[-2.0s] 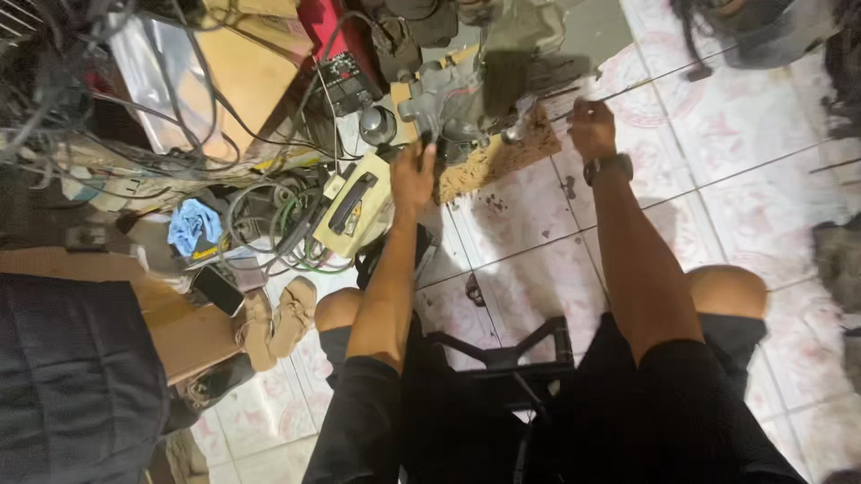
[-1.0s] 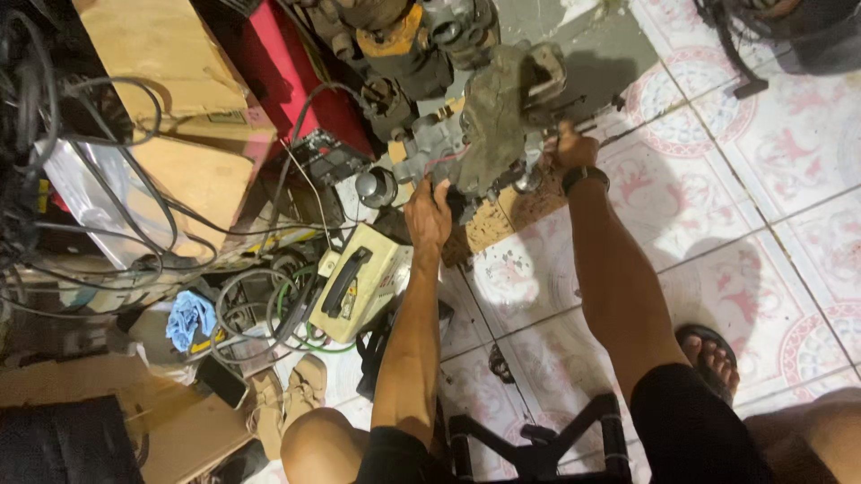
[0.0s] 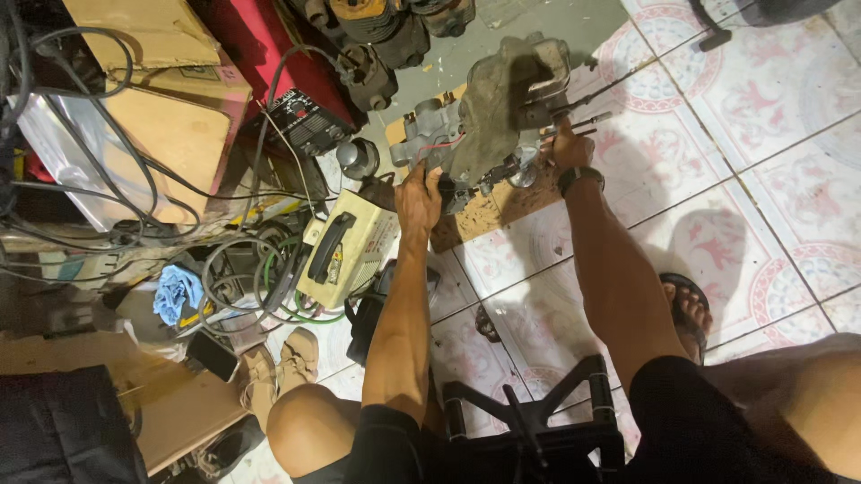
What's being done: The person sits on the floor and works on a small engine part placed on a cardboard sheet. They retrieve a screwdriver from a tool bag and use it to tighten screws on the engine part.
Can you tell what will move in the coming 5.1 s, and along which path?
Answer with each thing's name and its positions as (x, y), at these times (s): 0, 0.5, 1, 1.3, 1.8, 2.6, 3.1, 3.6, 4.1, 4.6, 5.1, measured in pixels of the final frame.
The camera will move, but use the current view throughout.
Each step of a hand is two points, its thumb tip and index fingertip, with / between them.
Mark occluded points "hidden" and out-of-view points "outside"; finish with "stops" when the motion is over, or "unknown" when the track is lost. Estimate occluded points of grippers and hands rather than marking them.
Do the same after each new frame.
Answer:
gray metal engine: (484, 128) (524, 173) (569, 209) (581, 217) (583, 225) (582, 215) (581, 216) (578, 213) (579, 224) stops
stained cardboard sheet: (491, 204) (523, 254) (555, 292) (562, 299) (563, 312) (561, 297) (567, 298) stops
dark gray cloth: (490, 114) (490, 114) (490, 114) (490, 114) (490, 114) (490, 114) (490, 114) (490, 114) (490, 114) (581, 191) (739, 237)
left hand: (437, 167)/(428, 162) (474, 208)/(463, 197) (506, 233)/(497, 218) (517, 245)/(509, 227) (521, 259)/(507, 234) (518, 249)/(506, 230) (516, 250)/(512, 234) (507, 249)/(502, 232) (610, 325)/(563, 286) (588, 308)/(571, 291) outside
right hand: (546, 111)/(554, 139) (594, 172)/(593, 191) (630, 237)/(623, 238) (648, 249)/(631, 263) (655, 258)/(646, 259) (677, 257)/(643, 282) (654, 244)/(633, 251) (644, 236)/(626, 243) (691, 228)/(724, 196) (778, 264)/(766, 258) outside

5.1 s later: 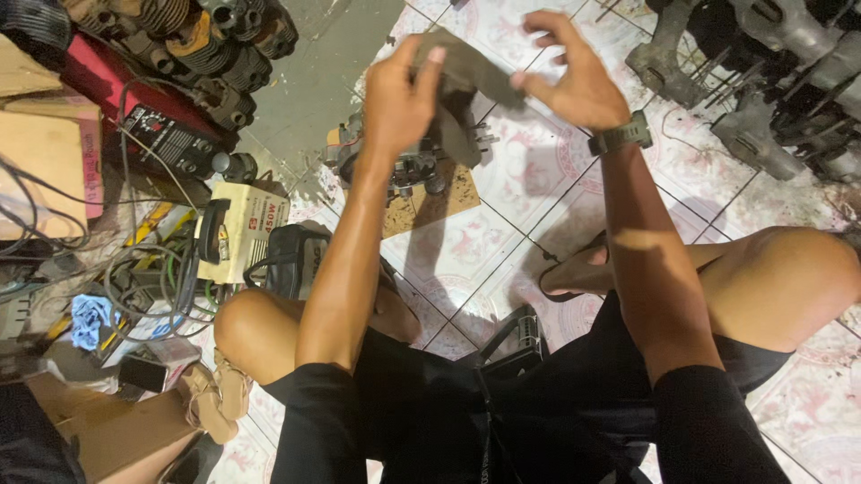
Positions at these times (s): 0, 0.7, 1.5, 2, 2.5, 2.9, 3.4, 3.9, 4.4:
dark gray cloth: (460, 83) (537, 109) (582, 79) (546, 144) (541, 171) (549, 169) (548, 150) stops
left hand: (439, 53)/(445, 51) (497, 67)/(474, 103) (529, 53)/(531, 59) (522, 174)/(516, 177) (515, 214)/(509, 220) (508, 223)/(497, 219) (424, 227)/(421, 218) (257, 253)/(256, 248) (285, 300)/(281, 310)
right hand: (514, 83)/(524, 21) (609, 115)/(610, 114) (715, 55)/(710, 73) (608, 155)/(611, 152) (620, 182)/(616, 184) (569, 183)/(576, 193) (477, 192)/(483, 184) (350, 235)/(349, 232) (318, 262)/(314, 259)

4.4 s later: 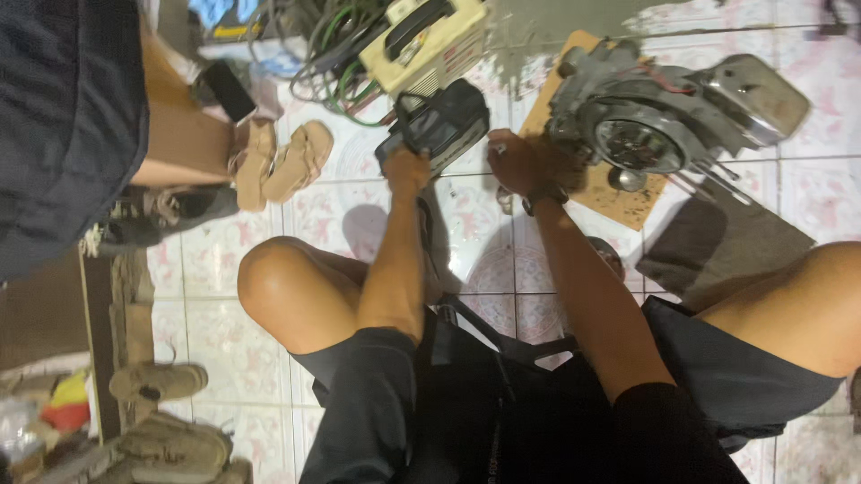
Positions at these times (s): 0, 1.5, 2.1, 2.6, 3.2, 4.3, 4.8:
left hand: (423, 148)/(405, 149) (380, 167)/(382, 169) (381, 160)/(382, 168) (376, 163)/(381, 164) (389, 172)/(381, 165) (389, 179)/(389, 171) (407, 161)/(399, 155)
right hand: (489, 147)/(485, 140) (408, 168)/(405, 157) (392, 169)/(391, 156) (377, 157)/(379, 155) (379, 162)/(384, 157) (506, 87)/(510, 101) (457, 141)/(452, 126)

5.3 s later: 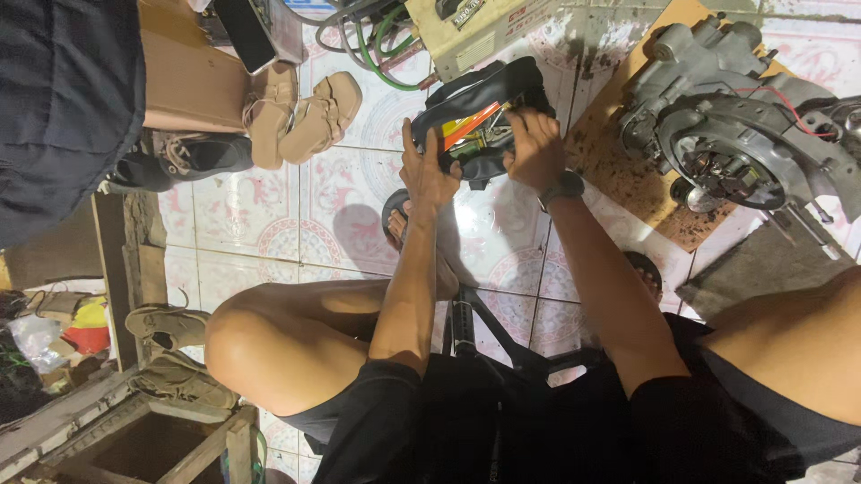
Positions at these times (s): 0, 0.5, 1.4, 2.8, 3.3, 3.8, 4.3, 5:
orange tool package: (468, 125) (466, 128) (513, 129) (516, 191) stops
stubby yellow-black screwdriver: hidden hidden hidden (466, 142) (466, 142) (484, 141) (546, 136) hidden
left hand: (457, 168)/(435, 131) (457, 171)/(437, 131) (452, 165)/(431, 128) (470, 166)/(431, 129) (466, 161)/(429, 131) (464, 161)/(447, 151) (467, 157)/(453, 156) (457, 145)/(441, 143)
right hand: (511, 155)/(507, 114) (477, 135)/(481, 112) (541, 121)/(543, 112) (512, 127)/(509, 131) (497, 115)/(505, 126) (500, 137)/(489, 129) (541, 142)/(546, 124) (577, 142)/(576, 147)

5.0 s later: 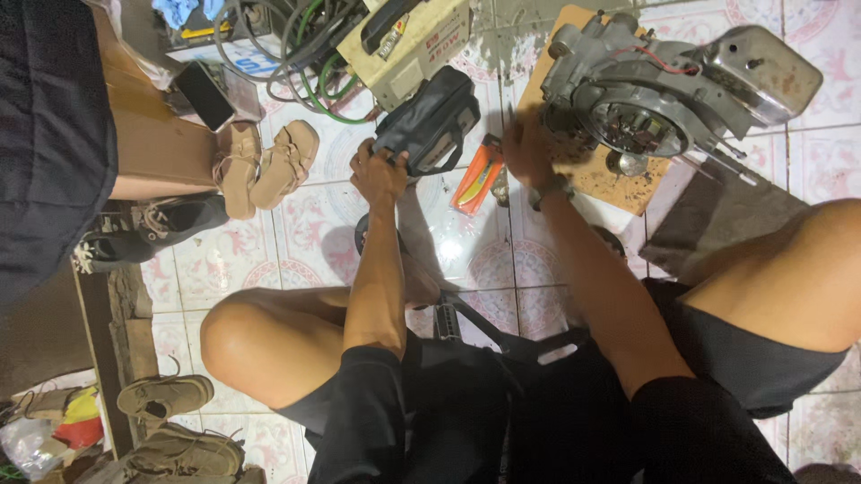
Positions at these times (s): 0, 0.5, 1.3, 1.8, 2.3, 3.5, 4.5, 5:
orange tool package: (478, 176) (473, 175) (450, 163) (450, 163) hidden hidden hidden hidden
stubby yellow-black screwdriver: hidden hidden (476, 142) (547, 122) (625, 145) (736, 125) outside outside
left hand: (406, 154)/(393, 156) (405, 148)/(395, 149) (392, 123)/(382, 126) (518, 111)/(531, 100) (588, 134)/(603, 128) (718, 110)/(720, 108) (786, 49)/(815, 30) (848, 29)/(858, 5)
right hand: (508, 129)/(509, 134) (475, 177)/(493, 175) (470, 139)/(477, 145) (546, 131)/(558, 122) (622, 159)/(636, 146) (709, 143)/(732, 121) outside (860, 81)/outside

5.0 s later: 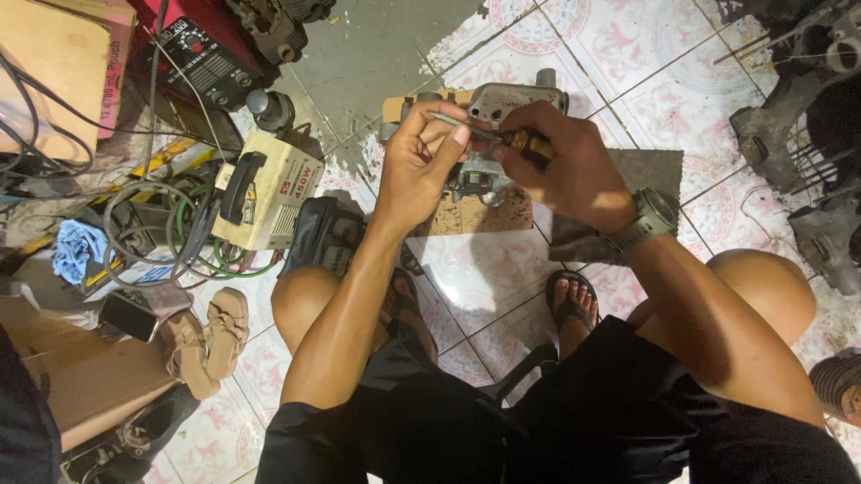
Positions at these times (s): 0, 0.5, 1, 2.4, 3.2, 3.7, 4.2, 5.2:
stubby yellow-black screwdriver: (514, 140) (518, 137) (515, 143) (515, 142) (519, 144) (511, 155) (508, 162) (514, 150)
left hand: (465, 132)/(462, 115) (467, 128)/(465, 113) (477, 137)/(476, 120) (478, 133)/(482, 125) (466, 145)/(476, 127) (474, 155)/(492, 137) (470, 162)/(469, 180) (472, 147)/(477, 136)
right hand: (503, 153)/(507, 130) (507, 148)/(516, 129) (504, 155)/(516, 136) (495, 153)/(503, 137) (507, 157)/(515, 134) (497, 168)/(507, 145) (497, 178)/(504, 151) (505, 158)/(511, 145)

